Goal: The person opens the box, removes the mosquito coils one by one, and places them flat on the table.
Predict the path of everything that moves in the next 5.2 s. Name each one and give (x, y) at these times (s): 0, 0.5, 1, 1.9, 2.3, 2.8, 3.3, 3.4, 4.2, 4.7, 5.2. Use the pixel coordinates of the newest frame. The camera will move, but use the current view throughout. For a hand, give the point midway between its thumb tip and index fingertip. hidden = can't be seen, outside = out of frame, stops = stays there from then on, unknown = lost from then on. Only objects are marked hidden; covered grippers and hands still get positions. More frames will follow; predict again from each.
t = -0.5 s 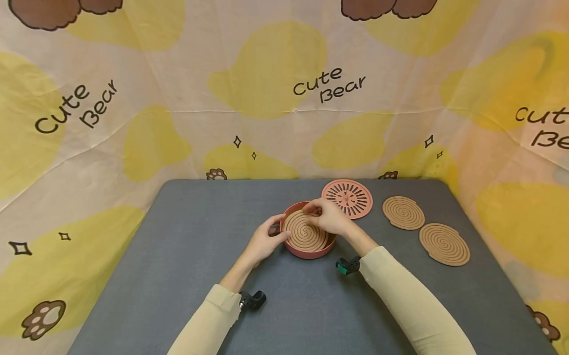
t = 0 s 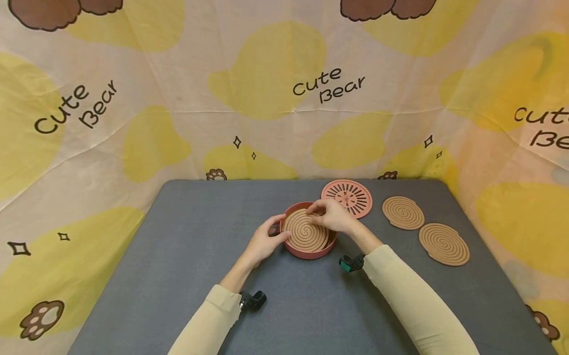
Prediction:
tan spiral mosquito coil: (306, 232) (306, 231) (313, 227) (342, 229) (359, 233) (378, 236) (388, 242) (390, 243) stops
right hand: (304, 217) (305, 217) (313, 213) (344, 215) (363, 219) (382, 223) (394, 228) (395, 230) (400, 235) (396, 227) (381, 221)

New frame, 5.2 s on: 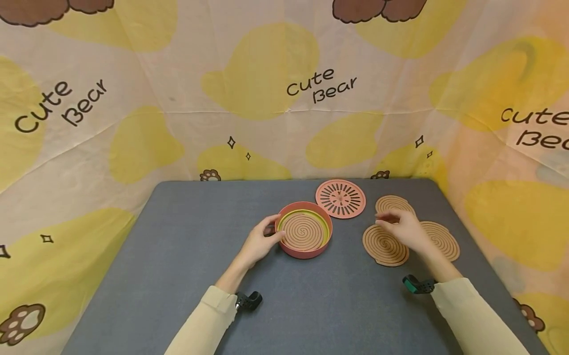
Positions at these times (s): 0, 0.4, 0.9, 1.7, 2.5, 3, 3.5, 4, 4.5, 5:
left hand: (280, 224) (280, 224) (280, 224) (279, 224) (280, 224) (280, 224) (279, 221) (279, 212) (294, 209) (303, 212)
right hand: (374, 220) (360, 216) (345, 214) (320, 210) (318, 211) (321, 218) (320, 221) stops

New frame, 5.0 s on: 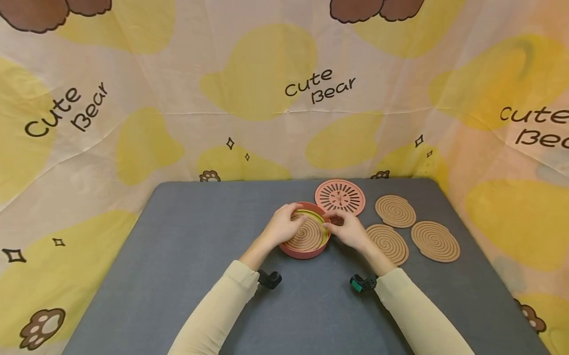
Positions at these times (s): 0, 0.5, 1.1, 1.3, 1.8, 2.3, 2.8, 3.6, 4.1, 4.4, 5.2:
tan spiral mosquito coil: (302, 234) (302, 234) (303, 233) (303, 233) (305, 230) (306, 232) (303, 229) (290, 219) (269, 212) (255, 209) (217, 215)
left hand: (302, 212) (303, 213) (304, 215) (305, 216) (303, 214) (303, 215) (302, 213) (285, 202) (262, 194) (245, 192) (204, 200)

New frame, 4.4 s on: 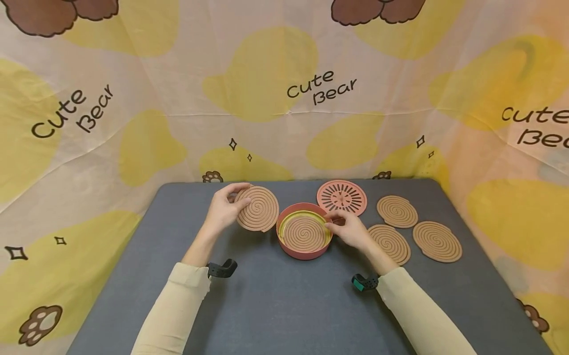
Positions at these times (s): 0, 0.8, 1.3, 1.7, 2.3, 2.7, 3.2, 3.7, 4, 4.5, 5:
tan spiral mosquito coil: (257, 209) (220, 215) (207, 223) (205, 228) stops
left hand: (247, 192) (207, 201) (193, 210) (190, 219) (192, 219) (194, 218) (209, 207) (232, 202) (247, 201) (268, 205) (287, 207)

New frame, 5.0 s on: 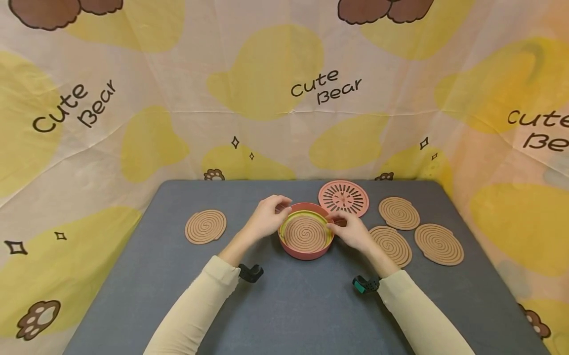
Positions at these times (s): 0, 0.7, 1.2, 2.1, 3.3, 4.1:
left hand: (289, 207) (302, 210) (304, 213) (305, 217) (303, 217) (296, 209)

